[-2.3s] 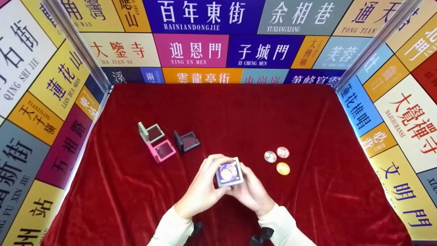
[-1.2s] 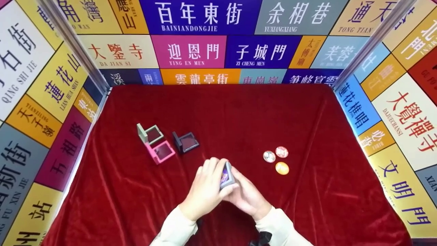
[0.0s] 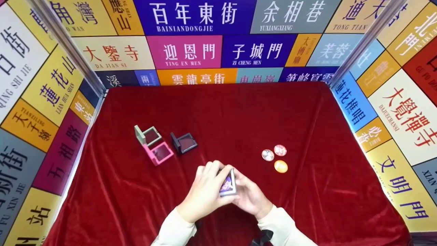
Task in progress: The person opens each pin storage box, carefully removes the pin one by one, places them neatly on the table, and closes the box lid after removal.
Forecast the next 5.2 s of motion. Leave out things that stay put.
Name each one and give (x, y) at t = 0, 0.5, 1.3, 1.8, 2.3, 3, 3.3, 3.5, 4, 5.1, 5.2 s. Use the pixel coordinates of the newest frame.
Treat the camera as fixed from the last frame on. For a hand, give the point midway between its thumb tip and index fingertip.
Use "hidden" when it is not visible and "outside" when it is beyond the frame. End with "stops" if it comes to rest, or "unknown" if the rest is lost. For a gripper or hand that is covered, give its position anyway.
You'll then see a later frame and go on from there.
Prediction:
gray pin box: (227, 182) (228, 183) (229, 186) (228, 186) (226, 184) (227, 184) (227, 186) (227, 186) (226, 183) (224, 170) (224, 170)
purple round pin: (227, 182) (228, 183) (228, 186) (227, 186) (225, 184) (226, 185) (225, 186) (225, 186) (222, 183) (229, 170) (229, 170)
left hand: (241, 180) (242, 181) (246, 183) (245, 182) (243, 180) (243, 181) (244, 183) (243, 184) (238, 176) (220, 166) (220, 166)
right hand: (233, 172) (234, 172) (236, 176) (234, 176) (234, 172) (234, 173) (234, 176) (233, 176) (235, 175) (240, 157) (235, 160)

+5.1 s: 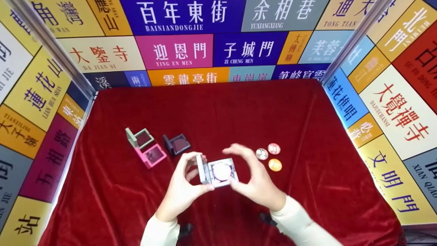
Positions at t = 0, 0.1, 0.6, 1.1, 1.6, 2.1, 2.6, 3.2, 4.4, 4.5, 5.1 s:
gray pin box: (217, 172) (217, 172) (214, 173) (209, 172) (206, 171) (191, 154) (163, 121) (166, 127) (163, 129) stops
purple round pin: (222, 172) (222, 171) (224, 173) (285, 147) (284, 156) stops
left hand: (213, 168) (213, 168) (215, 168) (205, 168) (200, 167) (184, 147) (162, 112) (164, 120) (147, 153) (151, 157) (152, 156)
right hand: (233, 159) (228, 161) (224, 166) (285, 142) (285, 152) (285, 154) (285, 154) (285, 154) (288, 152) (291, 149) (286, 163)

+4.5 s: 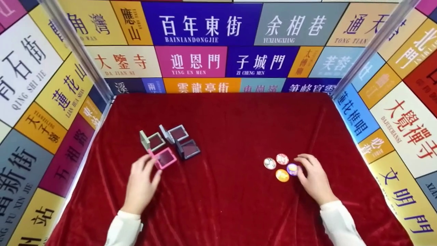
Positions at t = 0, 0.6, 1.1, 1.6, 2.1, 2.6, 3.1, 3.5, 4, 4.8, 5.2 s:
left hand: (162, 159) (163, 158) (175, 154) (177, 157) (177, 157) (155, 139) (154, 141) (156, 138) (163, 139) (167, 142) (168, 142)
right hand: (299, 160) (294, 172) (293, 173) (298, 177) (293, 178) stops

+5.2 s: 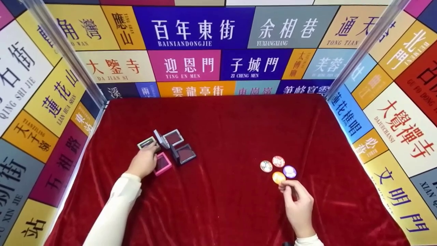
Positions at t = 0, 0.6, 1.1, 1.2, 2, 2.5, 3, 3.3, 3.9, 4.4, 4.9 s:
left hand: (163, 147) (161, 139) (167, 138) (169, 137) (174, 135) (177, 135) (176, 136) (177, 136) (175, 137) (173, 144) (184, 152)

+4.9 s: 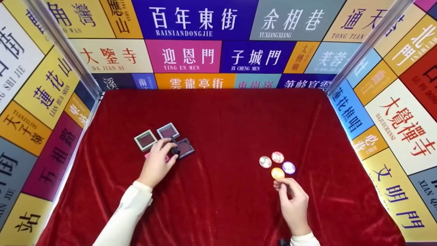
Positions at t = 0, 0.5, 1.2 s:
left hand: (182, 147) (190, 145) (195, 148)

